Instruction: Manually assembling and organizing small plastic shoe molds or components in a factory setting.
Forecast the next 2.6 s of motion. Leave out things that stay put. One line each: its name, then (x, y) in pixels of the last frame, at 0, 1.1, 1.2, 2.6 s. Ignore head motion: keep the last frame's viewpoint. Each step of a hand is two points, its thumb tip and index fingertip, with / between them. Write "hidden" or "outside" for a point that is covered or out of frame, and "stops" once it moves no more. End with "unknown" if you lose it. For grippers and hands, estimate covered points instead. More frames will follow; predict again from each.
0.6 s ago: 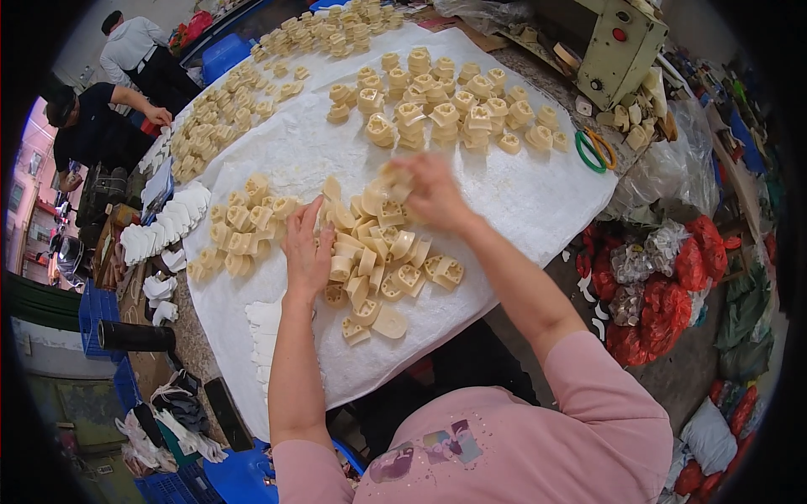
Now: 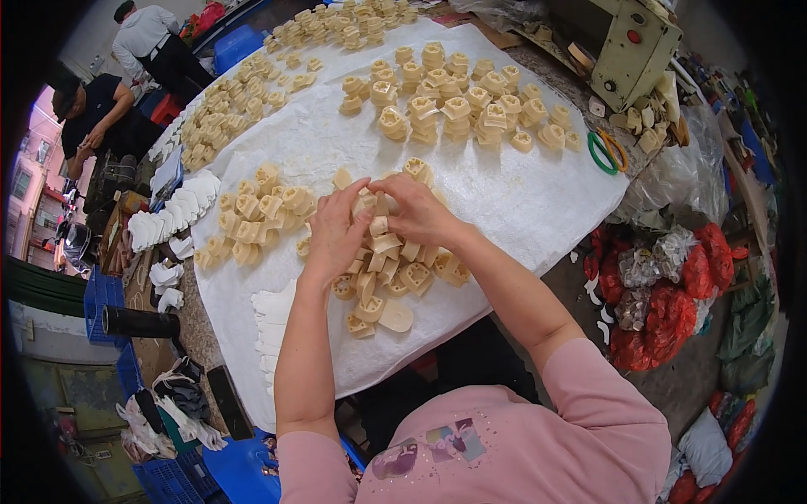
left hand: (370, 213)/(363, 182) (345, 203)/(343, 188) (349, 207)/(345, 190) (395, 249)/(410, 222)
right hand: (381, 221)/(368, 187) (384, 223)/(355, 194) (384, 224)/(361, 193) (439, 235)/(435, 197)

